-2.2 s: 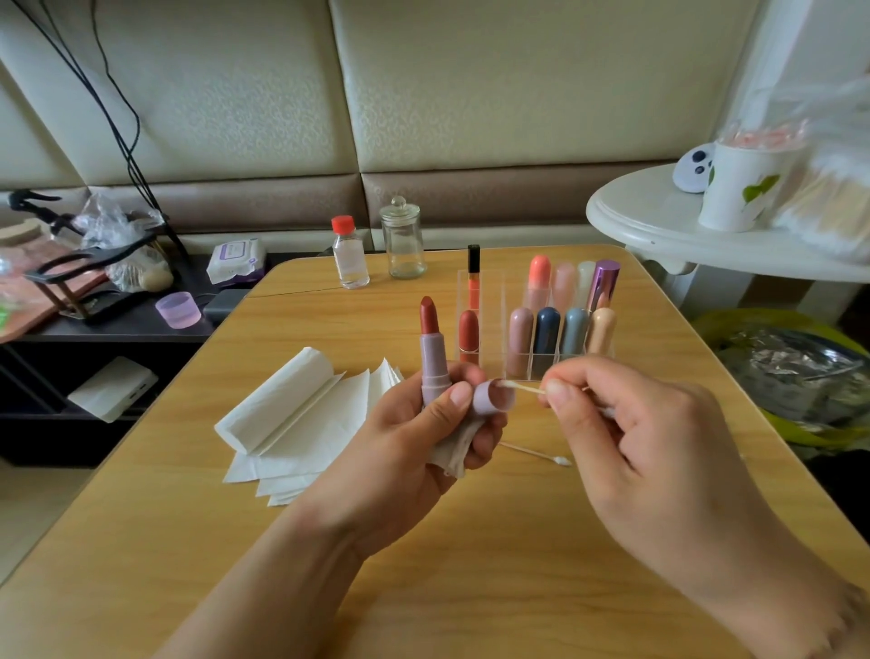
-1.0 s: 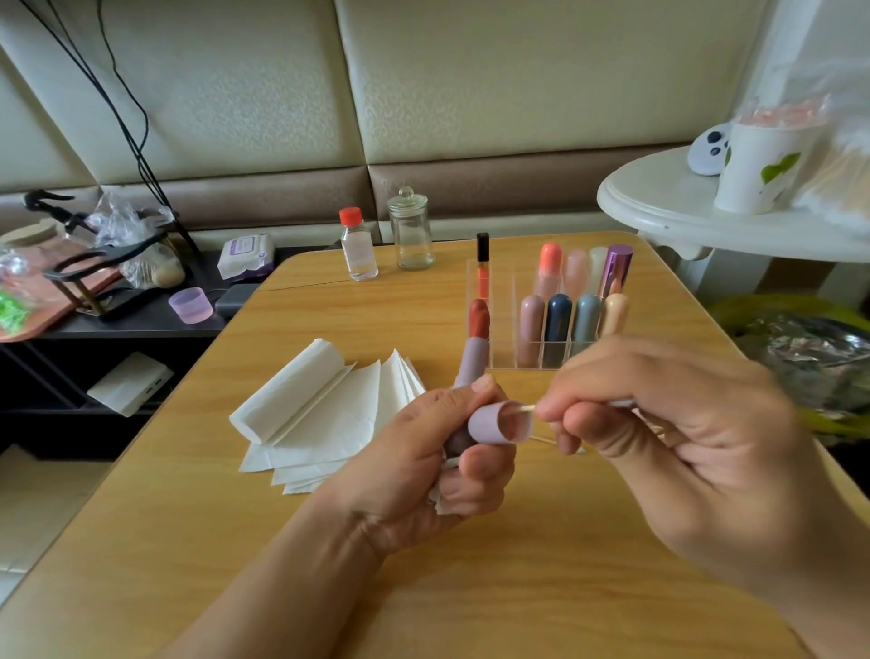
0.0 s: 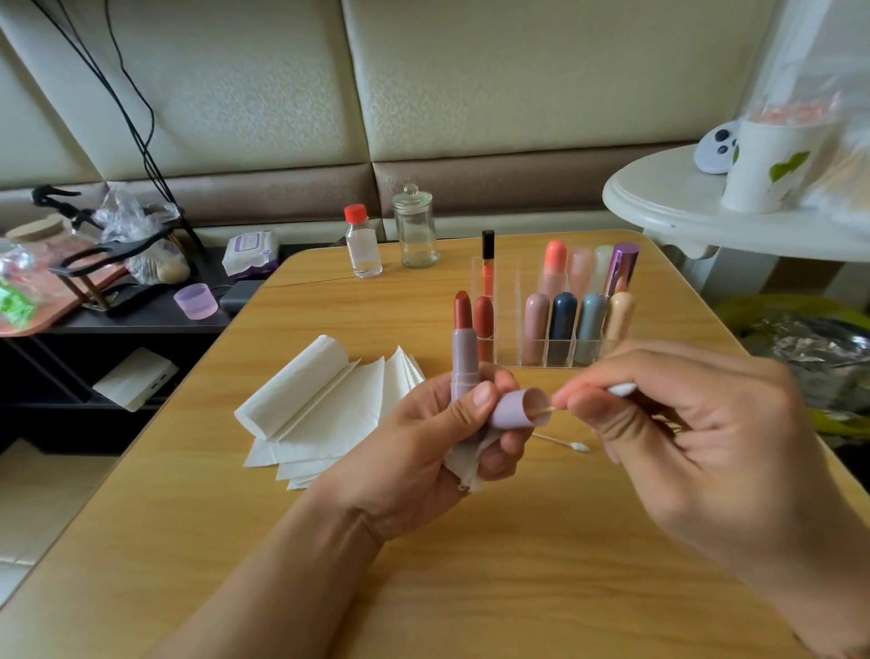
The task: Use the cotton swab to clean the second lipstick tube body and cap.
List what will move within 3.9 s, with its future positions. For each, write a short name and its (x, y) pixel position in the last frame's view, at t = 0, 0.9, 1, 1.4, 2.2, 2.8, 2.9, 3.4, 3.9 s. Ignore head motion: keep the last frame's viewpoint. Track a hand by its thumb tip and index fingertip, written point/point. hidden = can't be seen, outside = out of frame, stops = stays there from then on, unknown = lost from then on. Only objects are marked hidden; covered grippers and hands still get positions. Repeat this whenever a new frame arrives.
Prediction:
lilac lipstick cap: (519, 409) (523, 404) (524, 406) (520, 386) (507, 383) (512, 399) stops
crumpled white tissue: (465, 461) (487, 453) (489, 452) (488, 444) (467, 455) (454, 467) (453, 466) (467, 449) (464, 442)
cotton swab with pink-stained tip: (571, 402) (558, 424) (557, 428) (641, 326) (640, 346) (569, 398) (568, 395) (563, 399) (558, 400)
left hand: (508, 387)/(525, 394) (515, 401)/(527, 380) (518, 405)/(526, 378) (518, 394)/(521, 370) (508, 375)/(531, 386) (497, 368)/(534, 405) (497, 369)/(534, 407) (492, 377)/(514, 392) (490, 381)/(505, 385)
right hand: (570, 381)/(554, 401) (541, 422)/(547, 441) (532, 431)/(542, 436) (619, 361)/(611, 329) (692, 336)/(616, 327) (588, 372)/(555, 400) (585, 369)/(555, 394) (575, 379)/(542, 404) (574, 381)/(547, 404)

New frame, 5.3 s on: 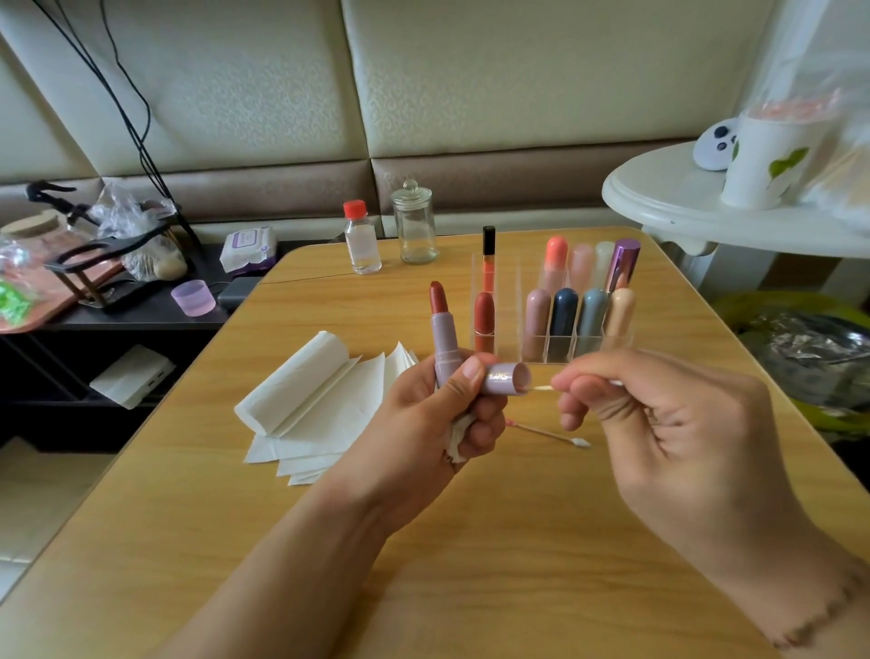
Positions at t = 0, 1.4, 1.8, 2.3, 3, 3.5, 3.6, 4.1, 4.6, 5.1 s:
lilac lipstick cap: (506, 379) (493, 380) (493, 393) (498, 393) (505, 393) (504, 385) (501, 385) (502, 386) (505, 379) (513, 393)
cotton swab with pink-stained tip: (560, 387) (545, 393) (521, 428) (522, 421) (524, 413) (527, 414) (527, 415) (532, 413) (547, 383) (531, 407)
left hand: (485, 363)/(516, 382) (495, 377)/(501, 374) (498, 387)/(502, 369) unknown
right hand: (583, 366)/(561, 379) (537, 391)/(535, 390) (533, 425)/(516, 397) unknown

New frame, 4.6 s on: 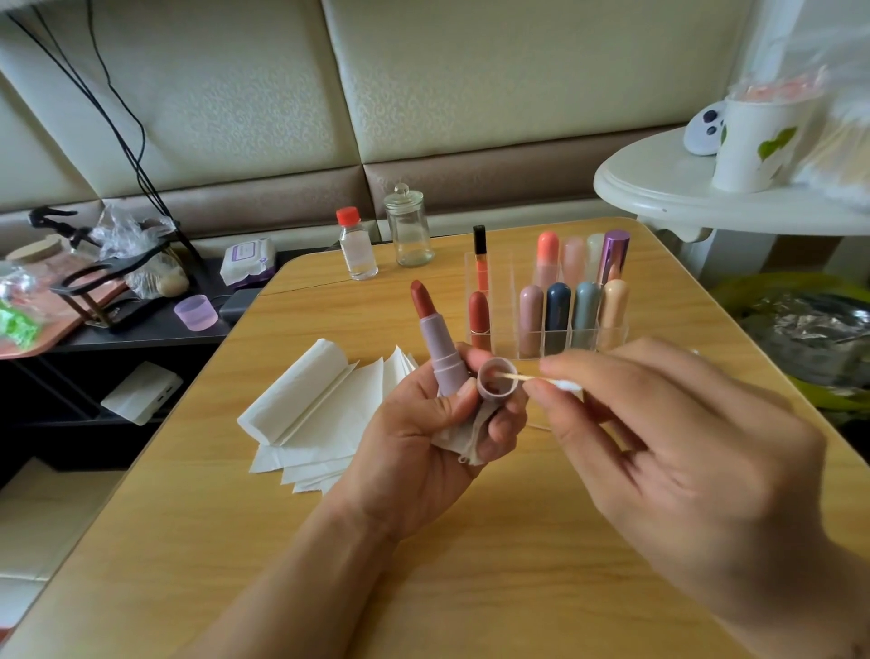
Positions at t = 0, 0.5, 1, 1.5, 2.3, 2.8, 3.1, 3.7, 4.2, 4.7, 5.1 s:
red lipstick in lilac tube: (440, 342) (443, 346) (450, 350) (450, 351) (447, 348) (442, 349) (430, 344) (396, 330) (393, 328) (417, 335) (423, 337)
lilac lipstick cap: (496, 378) (505, 391) (511, 400) (509, 402) (504, 399) (501, 400) (485, 391) (448, 355) (444, 350) (473, 368) (479, 374)
crumpled white tissue: (462, 435) (467, 442) (471, 446) (469, 447) (465, 445) (460, 444) (453, 439) (426, 415) (425, 412) (440, 426) (444, 426)
cotton swab with pink-stained tip: (536, 379) (520, 404) (531, 405) (532, 407) (530, 406) (533, 407) (619, 337) (549, 401) (546, 425) stops
left hand: (500, 376)/(507, 380) (502, 388)/(508, 375) (506, 393)/(511, 379) (506, 393)/(515, 375) (502, 393)/(515, 375) (500, 393)/(510, 375) (498, 384)/(501, 376) (460, 361)/(457, 354) (458, 358)/(459, 353) (479, 372)/(479, 363) (486, 378)/(486, 371)
right hand: (558, 375)/(562, 363) (539, 386)/(532, 391) (573, 374)/(548, 395) (556, 387)/(538, 395) (543, 394)/(531, 391) (537, 391)/(524, 390) (649, 327)/(619, 337) (552, 408)/(540, 398) (575, 388)/(572, 387) (634, 380)/(635, 382) (618, 342)/(572, 347)

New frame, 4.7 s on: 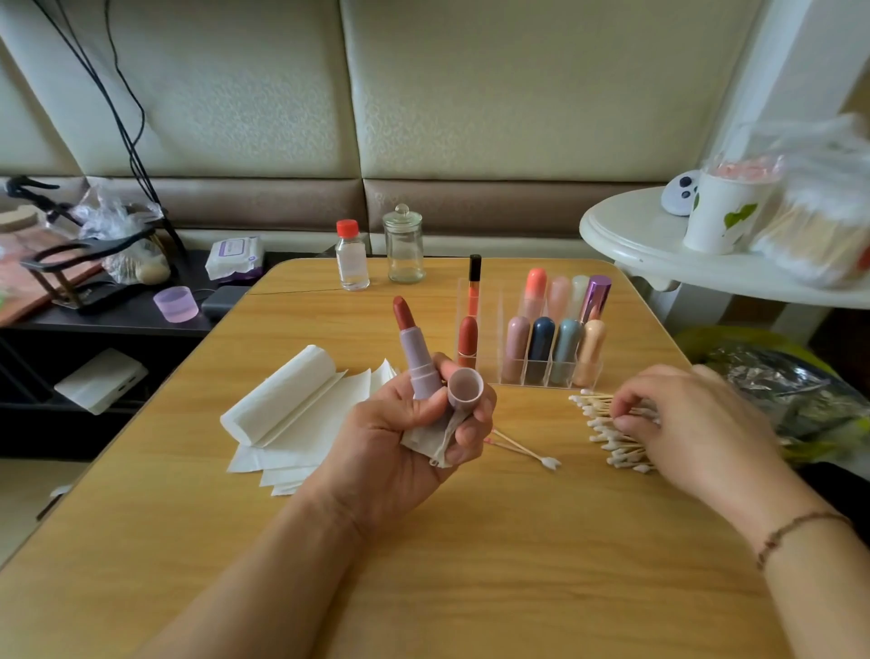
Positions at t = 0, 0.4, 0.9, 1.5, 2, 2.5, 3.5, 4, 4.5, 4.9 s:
red lipstick in lilac tube: (416, 353) (422, 355) (435, 366) (440, 368) (436, 365) (445, 371) (443, 374) (440, 375) (420, 361) (412, 360)
lilac lipstick cap: (465, 389) (471, 395) (490, 417) (494, 419) (489, 416) (494, 425) (494, 430) (490, 425) (474, 403) (474, 403)
crumpled white tissue: (430, 440) (434, 440) (445, 452) (449, 456) (447, 453) (451, 461) (453, 460) (452, 458) (439, 442) (438, 441)
white-tipped wooden cotton swab: hidden (614, 383) (575, 436) (508, 413) (507, 418) (512, 427) (515, 422) (508, 426) (536, 393) (622, 358)
left hand: (471, 393)/(471, 385) (477, 400)/(477, 392) (485, 414)/(489, 396) (489, 416)/(495, 400) (488, 415)/(494, 396) (490, 419)/(500, 403) (490, 423)/(496, 408) (487, 419)/(490, 406) (478, 406)/(469, 393) (477, 401)/(468, 382)
right hand: (604, 413)/(605, 415) (595, 377)/(554, 378) (549, 446)/(559, 432) (516, 414)/(507, 395) (546, 392)/(525, 402) (545, 397)/(521, 403) (542, 406)/(526, 408) (532, 404)/(516, 400) (554, 384)/(529, 382) (690, 328)/(652, 339)

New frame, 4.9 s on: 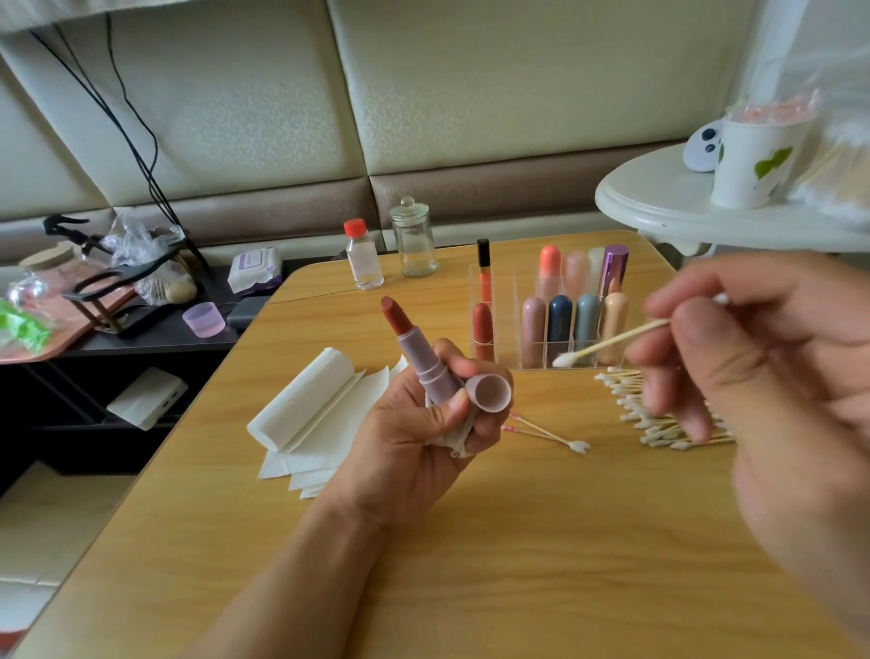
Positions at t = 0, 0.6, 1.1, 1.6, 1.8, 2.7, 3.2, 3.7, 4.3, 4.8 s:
red lipstick in lilac tube: (420, 355) (432, 356) (430, 355) (463, 370) (471, 373) (422, 357) (435, 365) (456, 370) (469, 376) (488, 381)
lilac lipstick cap: (488, 393) (496, 397) (500, 393) (520, 407) (526, 412) (477, 395) (497, 409) (525, 420) (533, 422) (541, 423)
crumpled white tissue: (454, 435) (460, 442) (463, 439) (455, 410) (459, 414) (460, 447) (465, 458) (482, 460) (488, 462) (470, 424)
white-tipped wooden cotton swab: (632, 333) (509, 402) (530, 404) (558, 422) (569, 439) (600, 404) (562, 420) (532, 432) (554, 444) (567, 445)
left hand: (491, 391)/(481, 372) (496, 395)/(495, 376) (492, 400)/(491, 379) (500, 404)/(516, 388) (503, 408)/(519, 390) (501, 398)/(507, 364) (515, 401)/(521, 370) (517, 412)/(527, 388) (514, 417)/(530, 399) (518, 417)/(531, 404)
right hand: (707, 292)/(663, 308) (532, 404)/(523, 400) (568, 420)/(569, 444) (581, 425)/(577, 447) (581, 445)/(582, 466) (674, 431)/(647, 403) unknown

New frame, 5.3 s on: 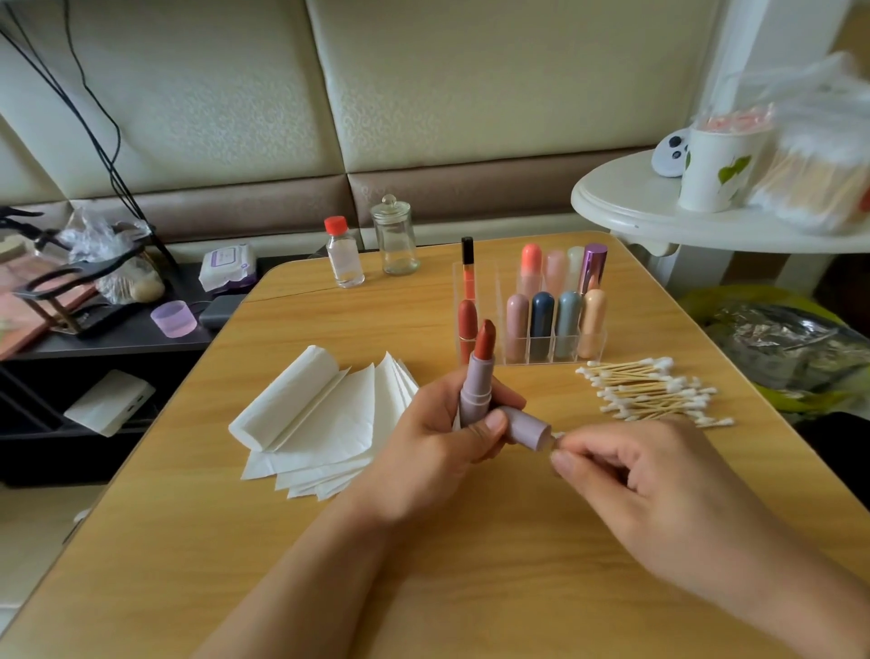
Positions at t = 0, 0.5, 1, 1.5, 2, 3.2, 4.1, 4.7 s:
lilac lipstick cap: (525, 429) (528, 424) (526, 421) (522, 426) (526, 416) (508, 406) (536, 423) (530, 425)
white-tipped wooden cotton swab: (555, 446) (556, 427) (564, 438) (559, 461) (553, 414) (539, 420) (571, 435) (575, 433)
left hand: (503, 417)/(518, 406) (507, 415)/(519, 406) (504, 412)/(519, 403) (501, 414)/(517, 407) (503, 407)/(516, 402) (530, 420)/(540, 391) (526, 423)/(539, 403) (526, 424)/(537, 409)
right hand: (550, 452)/(586, 504) (562, 432)/(580, 482) (581, 450)/(591, 497) (574, 470)/(585, 512) (555, 408)/(569, 451) (553, 405)/(544, 399) (580, 446)/(583, 482) (597, 449)/(589, 480)

